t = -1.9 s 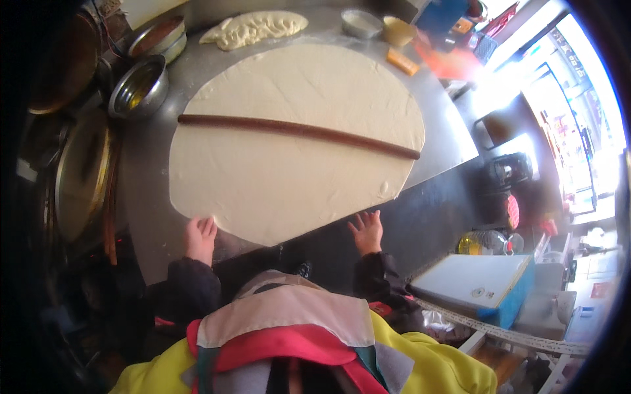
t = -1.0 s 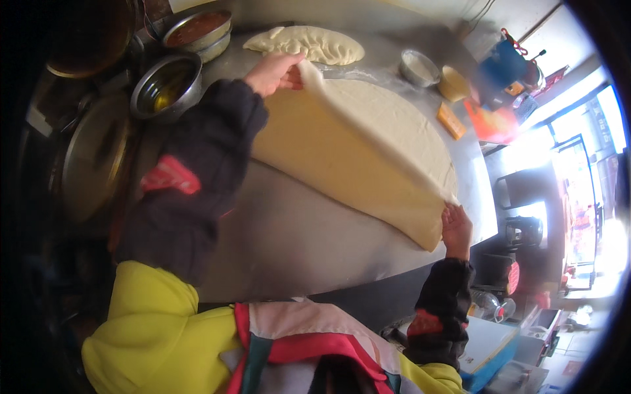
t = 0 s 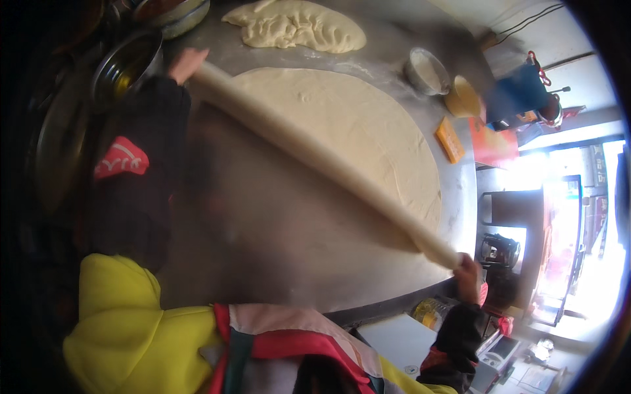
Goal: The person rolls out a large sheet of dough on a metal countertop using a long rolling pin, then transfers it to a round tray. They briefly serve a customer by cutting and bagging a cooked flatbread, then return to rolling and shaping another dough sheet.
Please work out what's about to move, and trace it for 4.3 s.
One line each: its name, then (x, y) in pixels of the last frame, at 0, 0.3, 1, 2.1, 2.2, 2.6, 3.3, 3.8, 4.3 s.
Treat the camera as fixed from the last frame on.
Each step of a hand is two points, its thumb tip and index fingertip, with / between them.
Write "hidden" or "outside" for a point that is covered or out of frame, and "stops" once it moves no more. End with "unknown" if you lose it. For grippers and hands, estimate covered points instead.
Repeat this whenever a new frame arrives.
large thin dough sheet: (335, 153) (353, 147) (482, 90) (118, 221) (100, 224) (38, 218) hidden (53, 124) (50, 152)
long wooden rolling pin: (330, 165) (356, 167) hidden hidden hidden hidden hidden hidden (37, 155)
left hand: (206, 49)/(197, 61) (223, 61)/(216, 72) unknown
right hand: (455, 264)/(456, 259) (471, 277)/(471, 273) (602, 280)/(607, 272) unknown

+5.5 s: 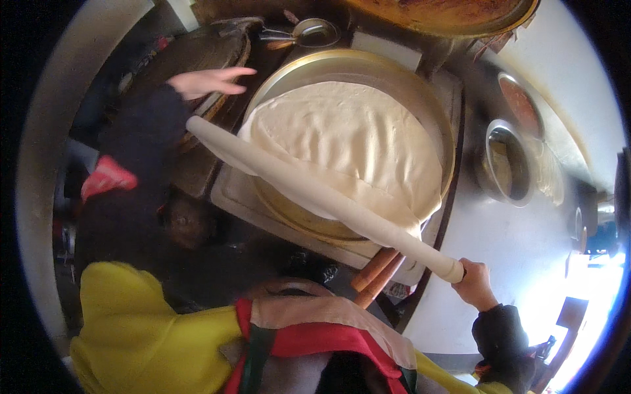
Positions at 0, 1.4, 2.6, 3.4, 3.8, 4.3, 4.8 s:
large thin dough sheet: (340, 153) (389, 165) (383, 148) (395, 138) (382, 135) (392, 139) (402, 137)
long wooden rolling pin: (320, 195) (341, 158) (338, 164) (360, 158) (344, 158) (358, 167) (383, 157)
left hand: (242, 102)/(255, 81) (390, 153)/(418, 157) (395, 143)/(403, 126) (399, 109)/(402, 95) (363, 96)/(367, 77) (368, 120)/(390, 110) (371, 109)/(385, 99)
right hand: (452, 278)/(454, 270) (387, 260)/(392, 257) (407, 259)/(412, 253) (434, 257)/(438, 251) (429, 257)/(433, 251) (426, 253)/(431, 248) (441, 236)/(443, 229)

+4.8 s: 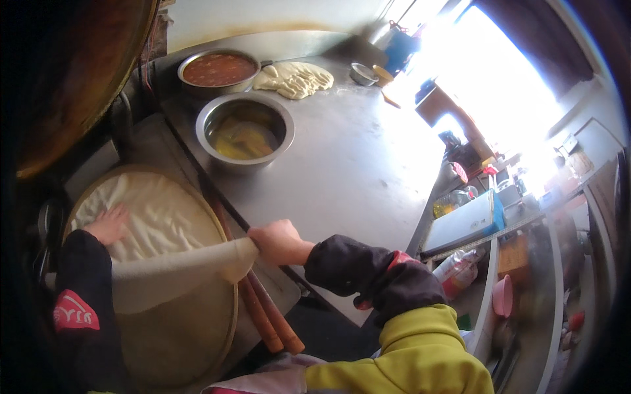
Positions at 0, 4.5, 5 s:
large thin dough sheet: (153, 231) (145, 260) (142, 240)
long wooden rolling pin: (158, 268) (178, 297) (190, 280)
right hand: (260, 249)/(256, 242) (275, 242)/(270, 239) (279, 246)/(270, 238)

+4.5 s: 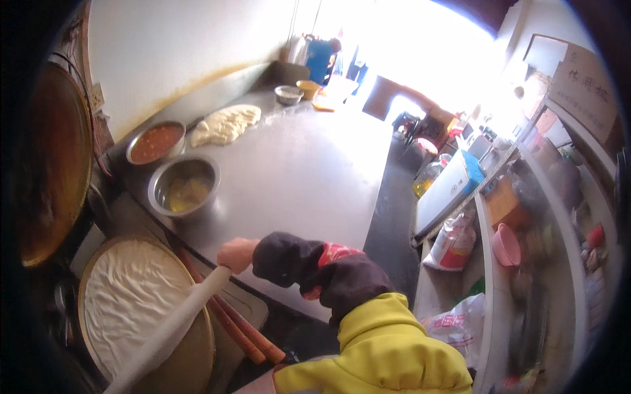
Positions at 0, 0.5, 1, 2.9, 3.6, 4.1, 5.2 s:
large thin dough sheet: (138, 305) (134, 292) (134, 302) (128, 317) (138, 321) (138, 312) (132, 301)
long wooden rolling pin: (170, 330) (178, 316) (166, 329) (166, 346) (182, 350) (186, 357) (157, 356)
right hand: (234, 270)/(231, 268) (240, 272)/(231, 267) (236, 275)/(229, 270) (251, 263)/(244, 259) (250, 267)/(246, 263) (254, 281)/(250, 278) (232, 343)/(229, 336)

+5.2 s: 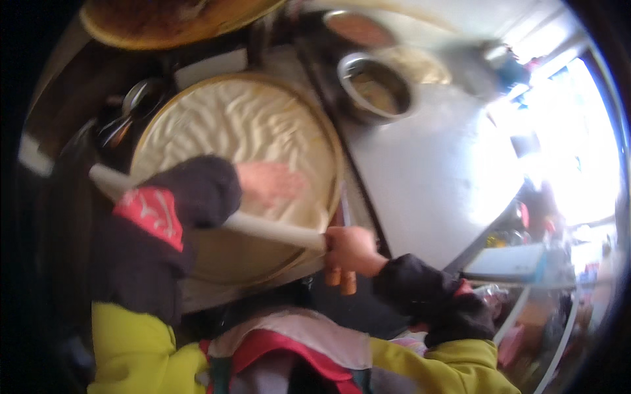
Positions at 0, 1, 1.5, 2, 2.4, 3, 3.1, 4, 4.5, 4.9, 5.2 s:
large thin dough sheet: (242, 148) (257, 143) (253, 147) (248, 148) (238, 161) (256, 144) (247, 147) (247, 160) (251, 155) (239, 156) (241, 158)
long wooden rolling pin: (227, 220) (229, 215) (221, 221) (217, 223) (224, 228) (271, 232) (270, 233) (233, 234) (235, 214) (233, 223) (242, 211)
left hand: (273, 205)/(301, 194) (267, 198)/(293, 188) (248, 195)/(274, 181) (243, 197)/(267, 180) (252, 207)/(280, 193) (307, 206)/(301, 200) (303, 206)/(298, 201) (277, 202)/(294, 191) (233, 180)/(261, 159) (250, 192)/(268, 159) (220, 163)/(230, 132)
right hand: (330, 256)/(330, 247) (324, 239)/(323, 234) (321, 244)/(320, 238) (325, 247)/(323, 242) (332, 250)/(332, 246) (333, 244)/(334, 241) (328, 247)/(326, 243) (340, 248)/(342, 244) (351, 232)/(352, 229) (352, 229)/(353, 227) (358, 212)/(360, 210)

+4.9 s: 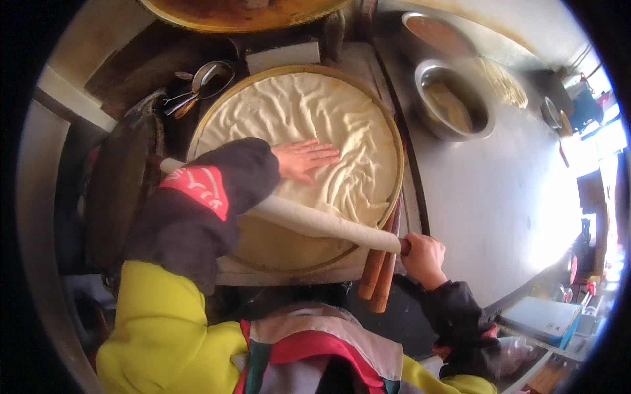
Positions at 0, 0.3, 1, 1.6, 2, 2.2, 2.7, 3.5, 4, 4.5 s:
large thin dough sheet: (306, 148) (309, 150) (274, 159) (289, 160) (294, 153) (298, 149) (305, 154) (315, 145) (277, 162) (289, 164)
long wooden rolling pin: (286, 212) (299, 203) (285, 177) (291, 215) (301, 207) (289, 209) (277, 215) (290, 187) (285, 207) (293, 227)
left hand: (311, 185)/(336, 157) (287, 151)/(303, 122) (181, 185)/(170, 170) (230, 186)/(215, 170) (258, 154)/(236, 142) (257, 165)/(253, 158) (291, 181)/(293, 179) (290, 158)/(301, 144) (197, 208)/(185, 196) (254, 201)/(250, 180)
right hand: (404, 248)/(406, 246) (415, 232)/(417, 230) (455, 191)/(458, 185) (436, 219)/(439, 213) (429, 230)/(433, 226) (420, 243)/(426, 239) (381, 263)/(383, 258) (407, 232)/(406, 226) (439, 219)/(439, 213) (423, 231)/(424, 224)

